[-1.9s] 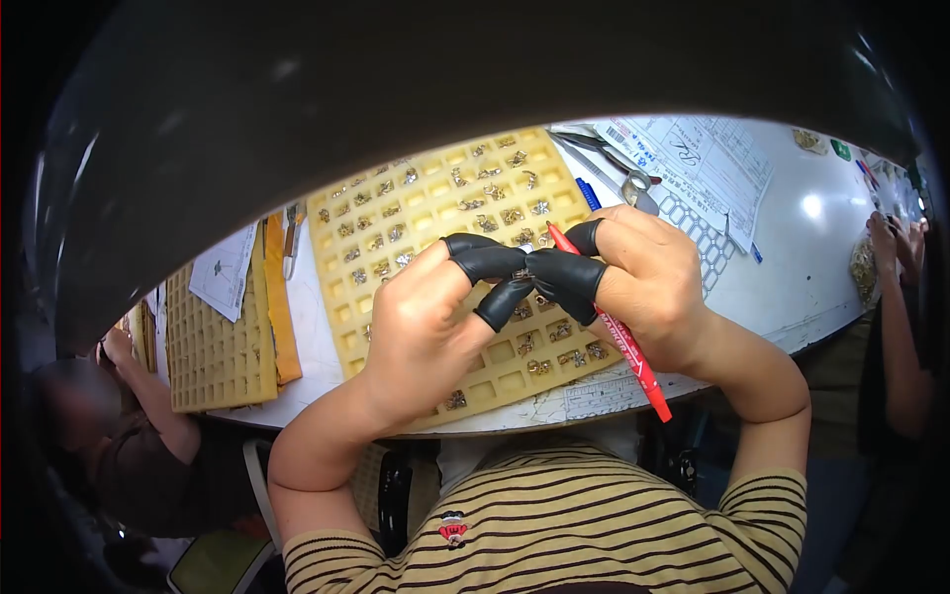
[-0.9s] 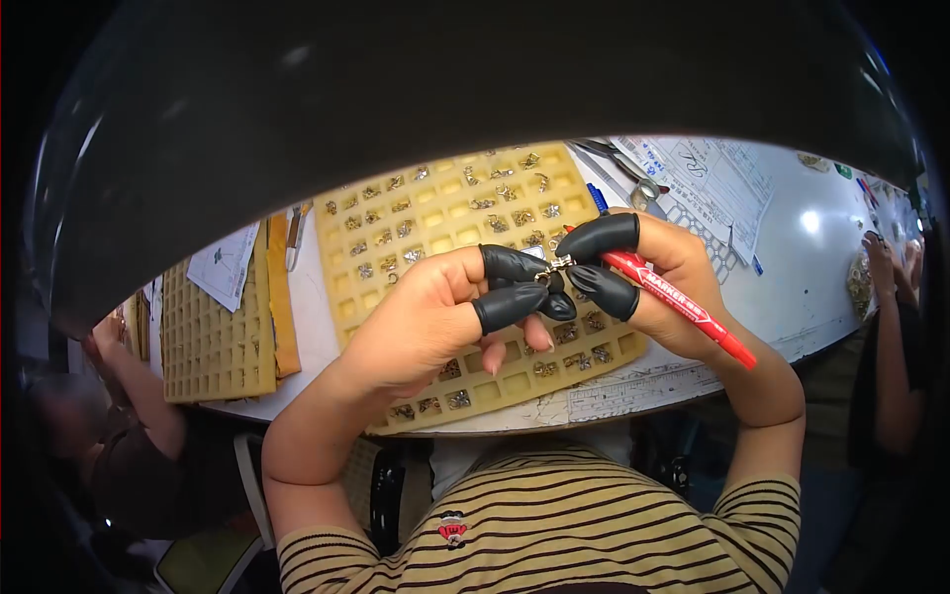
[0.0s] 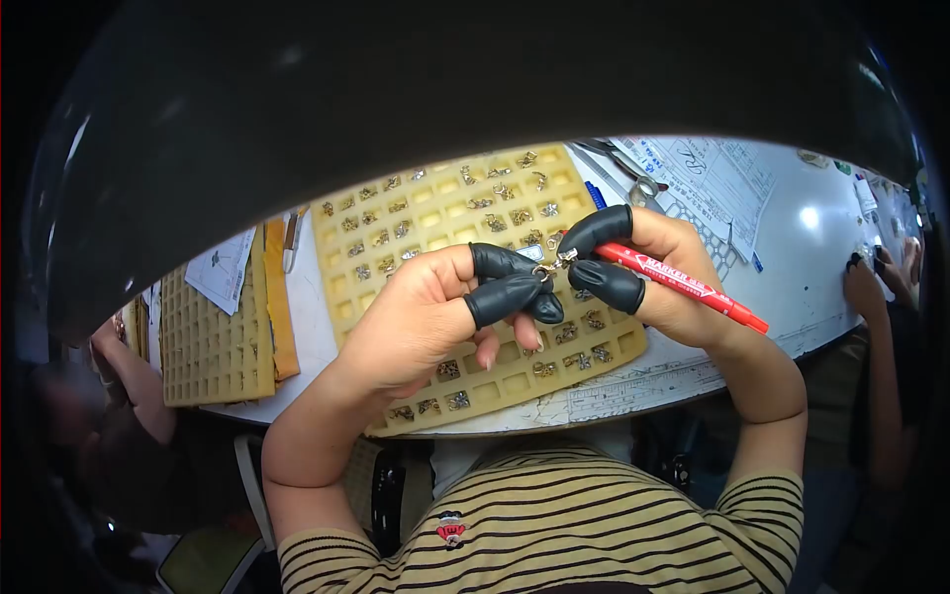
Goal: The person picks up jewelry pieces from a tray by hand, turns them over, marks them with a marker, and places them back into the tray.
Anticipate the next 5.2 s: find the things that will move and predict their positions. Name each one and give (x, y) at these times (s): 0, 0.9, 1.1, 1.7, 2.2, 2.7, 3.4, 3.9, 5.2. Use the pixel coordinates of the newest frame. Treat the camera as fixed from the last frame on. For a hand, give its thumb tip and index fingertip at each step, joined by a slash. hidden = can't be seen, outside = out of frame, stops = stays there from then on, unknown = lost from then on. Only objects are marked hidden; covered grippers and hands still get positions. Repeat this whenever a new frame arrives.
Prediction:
red marker pen: (669, 281) (667, 285) (665, 285) (655, 284) (629, 331) (638, 328) (636, 301) (662, 240) (632, 243)
small metal jewelry piece: (555, 264) (555, 270) (553, 270) (552, 276) (552, 284) (547, 283) (514, 245) hidden (465, 157)
right hand: (584, 280)/(564, 257) (581, 295)/(561, 270) (579, 293)/(560, 272) (567, 294)/(541, 272) (590, 297)/(580, 267) (579, 299)/(573, 270) (580, 276)/(571, 241) (599, 201)/(590, 186) (575, 224)/(562, 203)

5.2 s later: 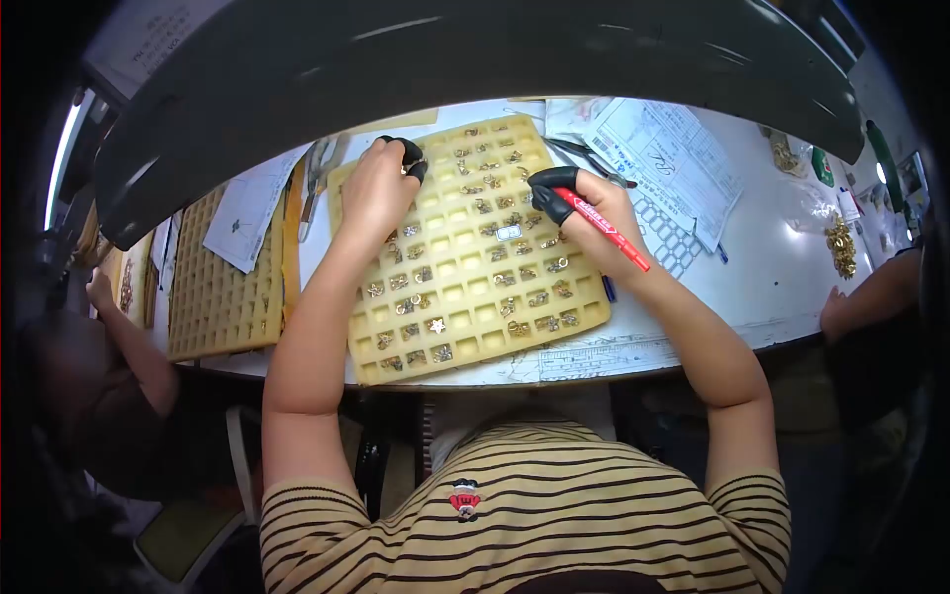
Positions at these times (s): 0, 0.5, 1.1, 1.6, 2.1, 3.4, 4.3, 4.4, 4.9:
red marker pen: (595, 223) (614, 201) (564, 279) (568, 281) (575, 273) (578, 280) stops
left hand: (407, 177)/(403, 164) (406, 165)/(403, 152) (486, 223)/(496, 218) (490, 251)/(503, 232) (487, 261)/(503, 242) (487, 263)/(498, 251) (490, 264)/(498, 248) (489, 266)/(497, 245) (483, 261)/(493, 232)
right hand: (547, 206)/(538, 189) (559, 164)/(551, 150) (517, 259)/(539, 226) (540, 261)/(519, 228) (542, 258)/(524, 222) (529, 268)/(525, 230) (530, 269)/(528, 231) stops

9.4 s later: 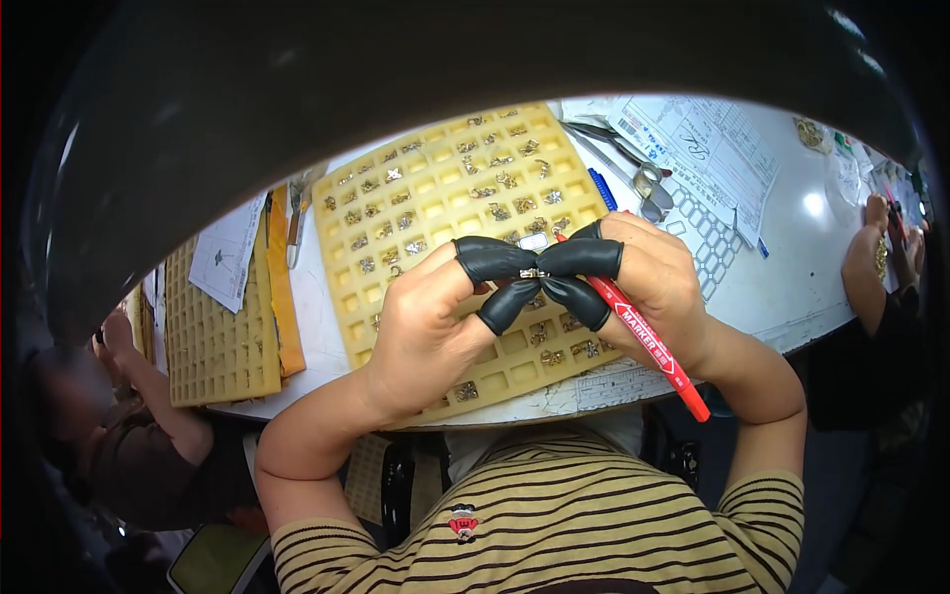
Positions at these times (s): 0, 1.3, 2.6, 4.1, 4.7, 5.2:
red marker pen: (635, 324) (632, 321) (633, 323) hidden (637, 323) (672, 307)

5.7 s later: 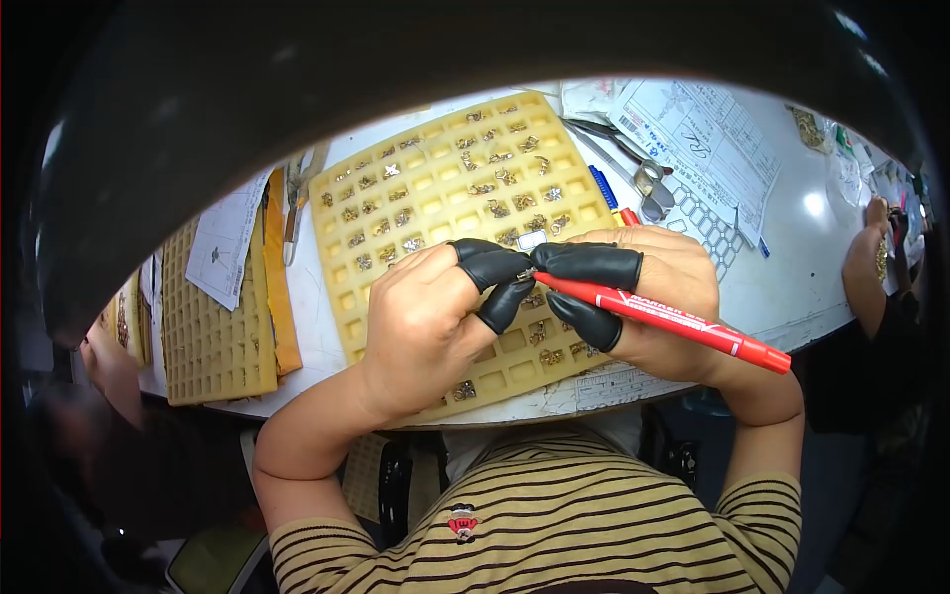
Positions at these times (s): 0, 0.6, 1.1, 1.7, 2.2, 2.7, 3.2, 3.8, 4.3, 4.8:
red marker pen: (661, 318) (640, 330) (634, 322) (630, 322) (630, 323) (671, 313) (662, 320) (656, 322) (630, 307) (643, 309)
right hand: (563, 305)/(563, 270) (585, 301)/(571, 260) (575, 290)/(561, 257) (574, 295)/(564, 262) (576, 293)/(568, 266) (566, 300)/(568, 265) (563, 305)/(562, 271) (564, 304)/(560, 270) (561, 296)/(552, 257) (571, 289)/(557, 249)

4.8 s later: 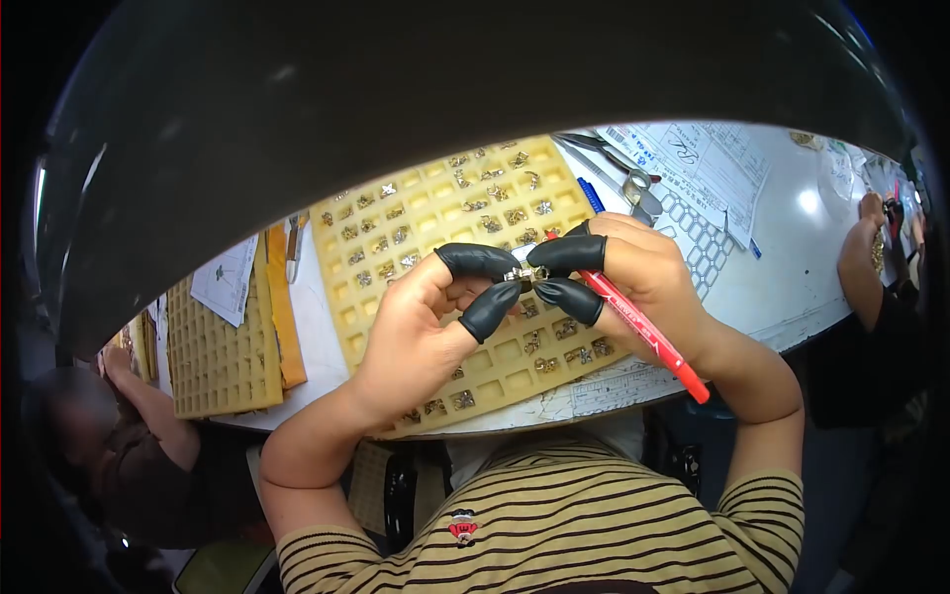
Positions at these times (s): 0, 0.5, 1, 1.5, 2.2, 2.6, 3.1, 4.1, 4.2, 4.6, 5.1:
red marker pen: (629, 315) (617, 330) (628, 328) (627, 330) (652, 299) (651, 277) (650, 278) (598, 339) (599, 338) (613, 326) (641, 321)
star-shaped metal jewelry piece: (524, 275) (528, 282) (531, 284) (530, 286) (529, 283) (527, 287) (521, 283) (500, 272) (502, 270) (531, 299) (530, 286)
left hand: (508, 302)/(508, 266) (519, 307)/(522, 277) (514, 309)/(521, 277) (505, 304)/(519, 283) (512, 312)/(513, 277) (519, 322)/(517, 270) (511, 319)/(513, 266) (500, 286)/(530, 299) (499, 286)/(525, 295) (520, 315)/(528, 315) (506, 303)/(523, 305)
right hand: (560, 298)/(544, 261) (567, 306)/(554, 267) (578, 311)/(564, 282) (581, 312)/(545, 272) (561, 300)/(543, 283) (562, 290)/(533, 283) (561, 290)/(531, 285) (575, 319)/(579, 299) (576, 318)/(583, 301) (577, 310)/(535, 268) (555, 306)/(535, 272)

